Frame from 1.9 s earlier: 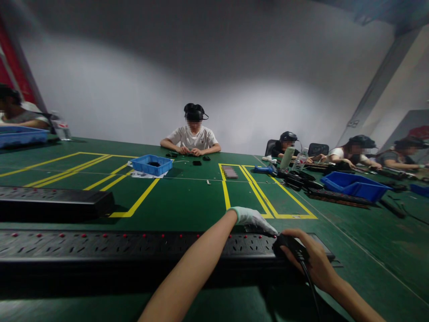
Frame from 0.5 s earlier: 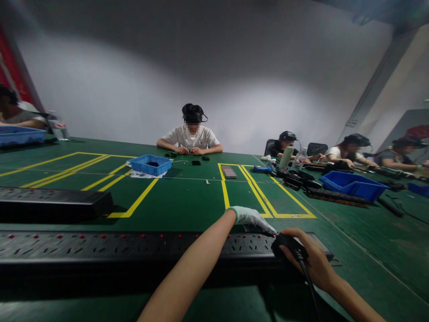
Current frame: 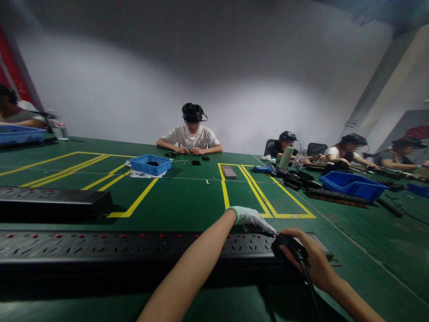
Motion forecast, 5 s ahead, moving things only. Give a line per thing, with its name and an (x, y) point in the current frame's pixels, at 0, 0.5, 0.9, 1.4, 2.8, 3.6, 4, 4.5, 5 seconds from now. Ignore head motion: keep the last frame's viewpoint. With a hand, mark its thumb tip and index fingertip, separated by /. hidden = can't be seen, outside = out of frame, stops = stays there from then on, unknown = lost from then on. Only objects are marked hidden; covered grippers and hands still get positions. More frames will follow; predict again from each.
black power plug with cable: (286, 247) (329, 231) (282, 241) (266, 232) (269, 245) stops
right hand: (284, 244)/(282, 234) (311, 234)/(318, 224) (278, 244)/(280, 231) (264, 233)/(266, 225) (268, 244)/(267, 236) stops

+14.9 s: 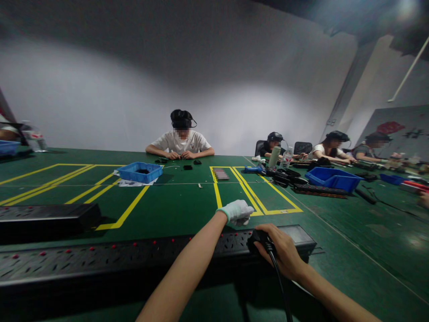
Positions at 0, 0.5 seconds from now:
left hand: (252, 224)/(248, 222) (253, 217)/(250, 213)

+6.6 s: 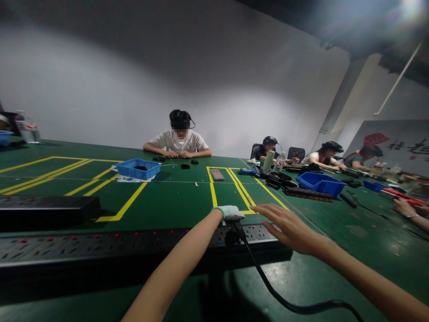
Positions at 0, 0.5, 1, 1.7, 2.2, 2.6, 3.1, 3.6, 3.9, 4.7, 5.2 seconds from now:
right hand: (265, 224)/(250, 215) (242, 247)/(230, 237) (241, 245)/(231, 239) (240, 245)/(231, 241) (240, 245)/(231, 241) (240, 245)/(231, 241) (240, 245)/(232, 241) (240, 245)/(231, 241) (240, 245)/(231, 241) (240, 245)/(231, 241) (235, 235)/(231, 222)

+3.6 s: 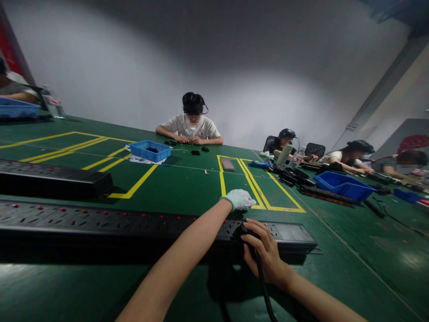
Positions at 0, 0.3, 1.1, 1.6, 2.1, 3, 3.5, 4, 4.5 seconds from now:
black power plug with cable: (243, 233) (243, 233) (243, 233) (247, 226) (259, 213) (231, 231) stops
right hand: (250, 242)/(241, 237) (250, 243)/(241, 238) (250, 243)/(241, 237) (246, 231)/(243, 217) (255, 216)/(256, 201) (234, 239)/(234, 216) (235, 238)/(237, 214) (236, 237)/(236, 214) (237, 241)/(236, 217)

